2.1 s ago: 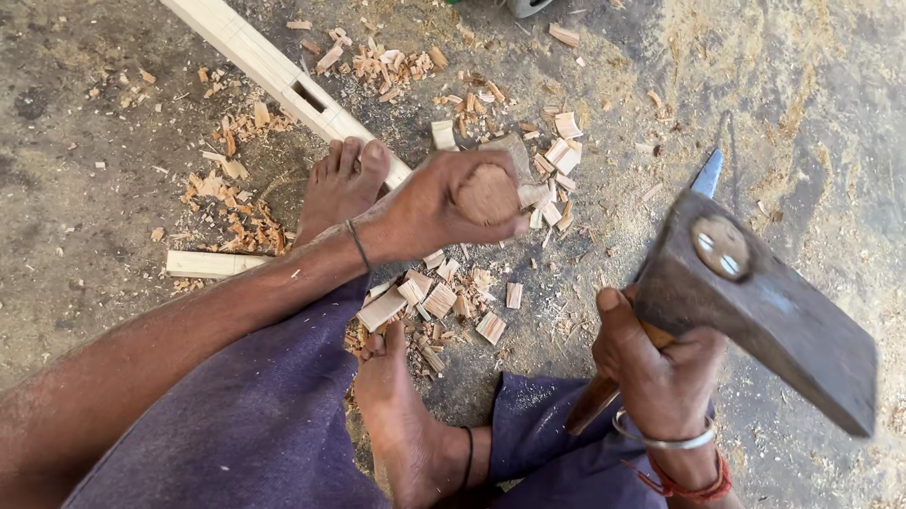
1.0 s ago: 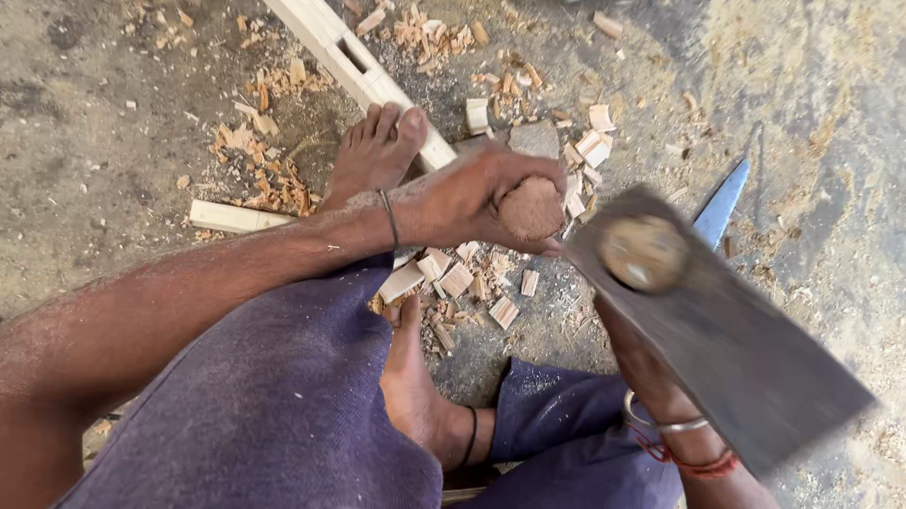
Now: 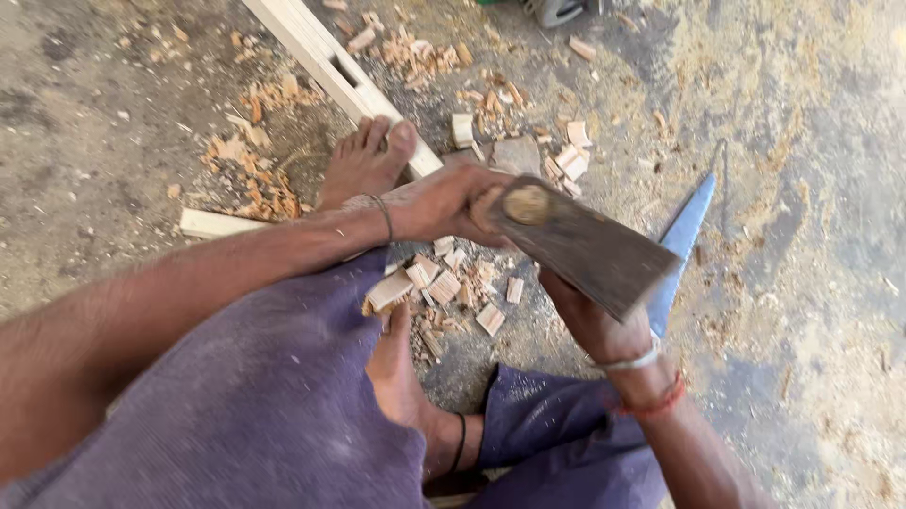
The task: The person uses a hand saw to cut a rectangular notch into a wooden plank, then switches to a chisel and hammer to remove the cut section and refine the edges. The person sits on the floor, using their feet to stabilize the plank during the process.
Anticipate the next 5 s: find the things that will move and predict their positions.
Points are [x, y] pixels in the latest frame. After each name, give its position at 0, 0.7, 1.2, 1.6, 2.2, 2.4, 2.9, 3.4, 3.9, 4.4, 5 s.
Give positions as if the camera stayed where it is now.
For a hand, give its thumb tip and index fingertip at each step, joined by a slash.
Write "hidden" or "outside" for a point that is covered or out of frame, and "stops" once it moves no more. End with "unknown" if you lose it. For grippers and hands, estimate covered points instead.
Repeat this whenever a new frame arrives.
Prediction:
adze-style hammer with wooden handle: [569, 254] [634, 313] [535, 274] [543, 258] [691, 352] [690, 364] [682, 374] [679, 375] [648, 305] [670, 133] [566, 194]
wood-handled chisel: [481, 212] [495, 232] [457, 226] [461, 212] [473, 71] [438, 67] [462, 131] [465, 141] [445, 166] [385, 185] [331, 202]
left hand: [443, 191]/[429, 129] [515, 263]/[517, 228] [488, 241]/[507, 209] [500, 250]/[511, 205] [517, 89]/[481, 16] [493, 85]/[457, 30] [494, 146]/[484, 126] [497, 169]/[488, 146] [477, 197]/[469, 171] [384, 219]/[384, 182] [366, 228]/[359, 175]
right hand: [555, 265]/[559, 245] [564, 289]/[570, 290] [539, 295]/[540, 289] [539, 274]/[537, 263] [656, 306]/[646, 327] [656, 316]/[646, 337] [645, 323]/[631, 340] [639, 320]/[624, 333] [591, 259]/[598, 240] [582, 168]/[571, 134] [505, 195]/[516, 192]

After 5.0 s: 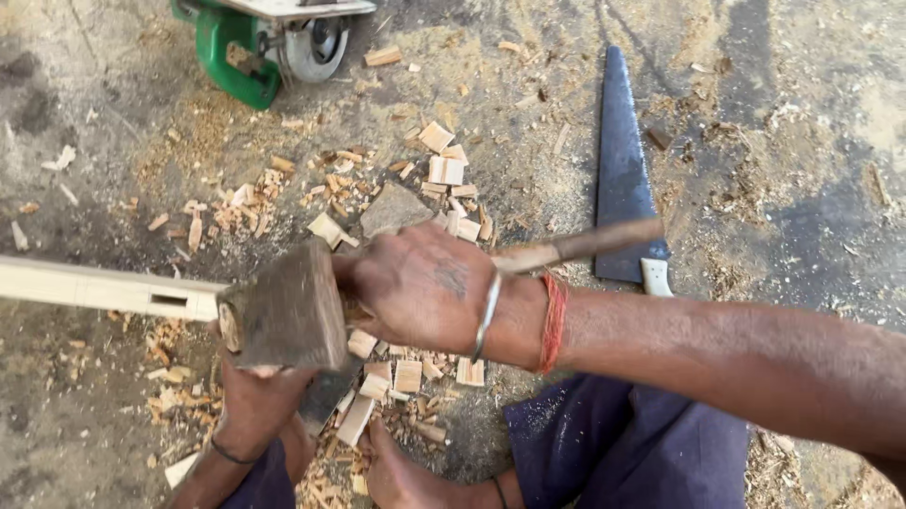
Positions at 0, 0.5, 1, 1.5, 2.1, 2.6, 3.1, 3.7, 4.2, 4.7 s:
adze-style hammer with wooden handle: [368, 287] [388, 277] [382, 248] [340, 311] [394, 293] [519, 320] [541, 352] [549, 339] stops
wood-handled chisel: [276, 361] [213, 324] [262, 351] [276, 356] [288, 361] [245, 321] [214, 330] [446, 269] [497, 249] [487, 247]
long pale wooden plank with mortise: [127, 293] [127, 293] [127, 293] [127, 293] [127, 293] [127, 293] [127, 293] [127, 293] [142, 250] [176, 263]
left hand: [321, 356]/[284, 319] [278, 312]/[262, 303] [320, 330]/[295, 296] [322, 359]/[298, 330] [330, 359]/[288, 311] [246, 306]/[232, 303] [190, 309]/[185, 310] [278, 298]/[247, 243] [255, 247]/[232, 213] [288, 266]/[258, 226]
right hand: [341, 307]/[363, 282] [390, 302]/[364, 290] [354, 308]/[343, 250] [369, 307]/[363, 302] [375, 317]/[395, 296] [453, 303]/[473, 307] [498, 317]/[518, 328] [434, 261]/[420, 278] [486, 231]/[478, 228] [498, 191]/[483, 181]

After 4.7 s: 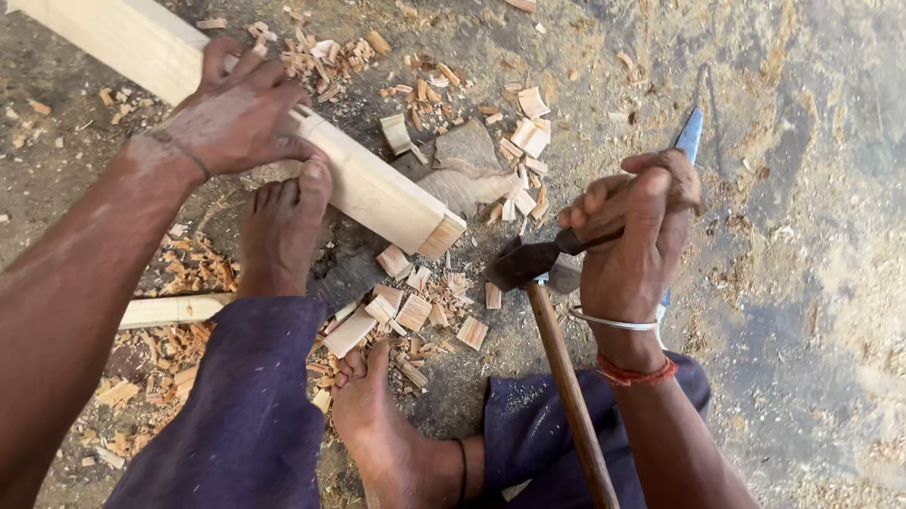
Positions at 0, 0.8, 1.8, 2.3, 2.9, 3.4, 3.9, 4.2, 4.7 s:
wood-handled chisel: [609, 223] [711, 318] [679, 146] [603, 119] [584, 108] [579, 112] [533, 107] [532, 115] [537, 133]
long pale wooden plank with mortise: [212, 82] [195, 49] [274, 64] [280, 78] [288, 90] [284, 89] [271, 82] stops
left hand: [319, 152]/[301, 95] [296, 145]/[306, 104] [355, 159]/[343, 99] [346, 157]/[333, 94] [353, 149]/[320, 96] [358, 149]/[324, 100] [358, 153]/[337, 102] stops
right hand: [667, 176]/[633, 162] [871, 319]/[775, 290] [829, 140]/[685, 135] [716, 69]/[610, 76] [638, 82]/[578, 62] [673, 59]/[588, 62] [622, 62]/[564, 67] [650, 76]/[583, 73] [635, 74]/[577, 79]

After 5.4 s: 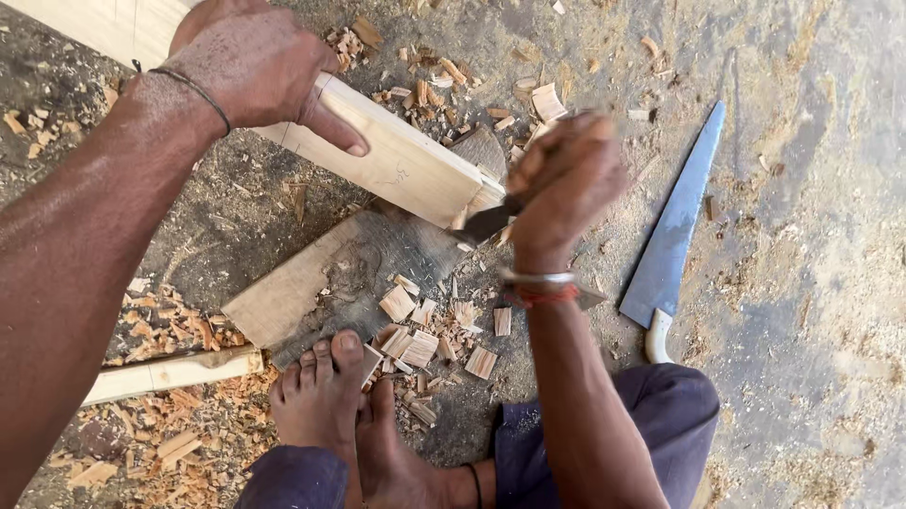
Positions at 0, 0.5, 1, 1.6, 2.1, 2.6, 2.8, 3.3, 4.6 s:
wood-handled chisel: [531, 191] [622, 140] [652, 146] [579, 181] [680, 144] [646, 162] [545, 197] [620, 185] [622, 175]
right hand: [644, 134]/[584, 143] [748, 115]/[652, 93] [753, 100]/[647, 106] [713, 140]/[626, 132] [793, 111]/[683, 91] [714, 166]/[649, 135] [659, 137]/[590, 135] [692, 180]/[636, 132] [692, 147]/[620, 143]

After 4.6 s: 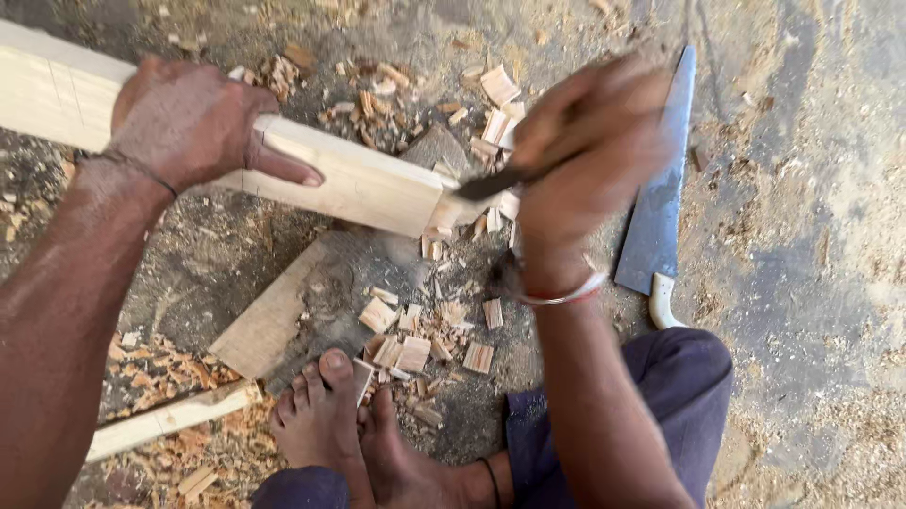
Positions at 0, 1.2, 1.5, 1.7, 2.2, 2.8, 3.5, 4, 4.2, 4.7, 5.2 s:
adze-style hammer with wooden handle: [510, 276] [510, 276] [510, 276] [510, 276] [510, 276] [510, 276] [510, 276] [510, 276] [510, 276] [510, 276] [582, 387]
wood-handled chisel: [559, 153] [505, 166] [579, 137] [492, 188] [541, 174] [591, 223] [586, 239] [580, 224] [555, 256] [495, 220] [439, 192]
long pale wooden plank with mortise: [163, 124] [160, 119] [154, 119] [158, 118] [162, 119] [151, 190] [152, 202] [152, 215] stops
left hand: [297, 191]/[259, 128] [306, 196]/[267, 135] [308, 195]/[273, 127] [302, 192]/[269, 128] [298, 199]/[253, 138] [229, 186]/[233, 176] [275, 281]/[246, 206] [418, 284]/[409, 190] [538, 281]/[543, 210] [515, 254]/[535, 200] [482, 213]/[468, 188]
right hand: [620, 112]/[554, 120] [588, 102]/[535, 116] [659, 101]/[568, 99] [592, 103]/[534, 116] [613, 128]/[559, 122] [710, 183]/[626, 187] [712, 208]/[609, 212] [613, 214]/[576, 177] [618, 351]/[644, 243] [574, 354]/[547, 333] [531, 336]/[523, 345]

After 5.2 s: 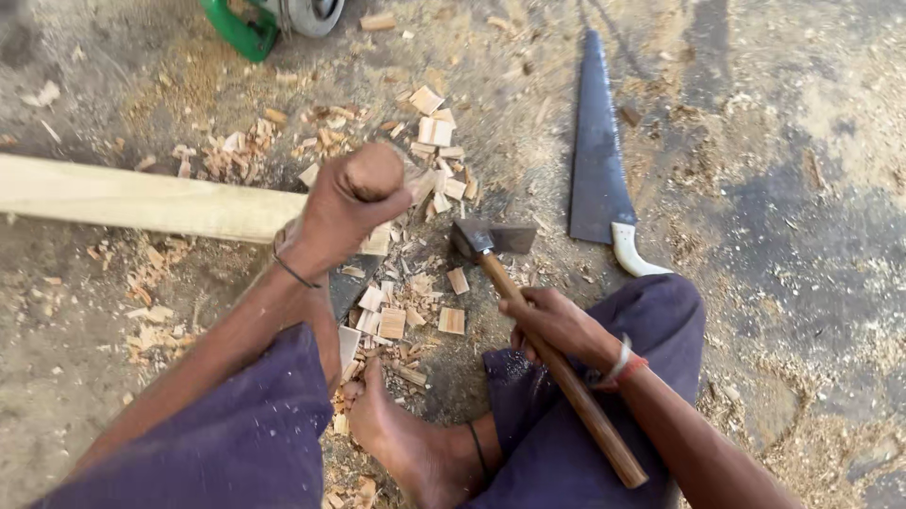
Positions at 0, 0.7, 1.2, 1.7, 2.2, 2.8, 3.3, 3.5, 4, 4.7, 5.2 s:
adze-style hammer with wooden handle: [528, 322] [549, 168] [505, 212] [541, 174] [536, 283] [534, 329] [516, 300] [516, 300] [516, 300] [516, 300] hidden
wood-handled chisel: [371, 184] [379, 202] [329, 189] [377, 195] [299, 178] [238, 217] [346, 313] [360, 313] [482, 237] [433, 125] [433, 143]
long pale wooden plank with mortise: [156, 201] [156, 201] [156, 201] [156, 201] [156, 201] [156, 201] [156, 201] [156, 201] [162, 202] [191, 204] [183, 200]
left hand: [408, 193]/[395, 178] [417, 218]/[405, 196] [379, 184]/[363, 176] [416, 207]/[400, 191] [335, 158]/[317, 159] [221, 190]/[225, 177] [351, 354]/[357, 310] [370, 346]/[377, 321] [303, 270]/[307, 211] [303, 250]/[281, 208] [312, 234]/[292, 196]
right hand: [505, 304]/[509, 319] [484, 159]/[504, 218] [432, 243]/[436, 197] [446, 205]/[486, 227] [477, 221]/[502, 255] [473, 251]/[483, 230] [363, 397]/[377, 307] [363, 367]/[385, 285] [481, 227]/[476, 223] [458, 107]/[434, 106] [450, 132]/[429, 124]

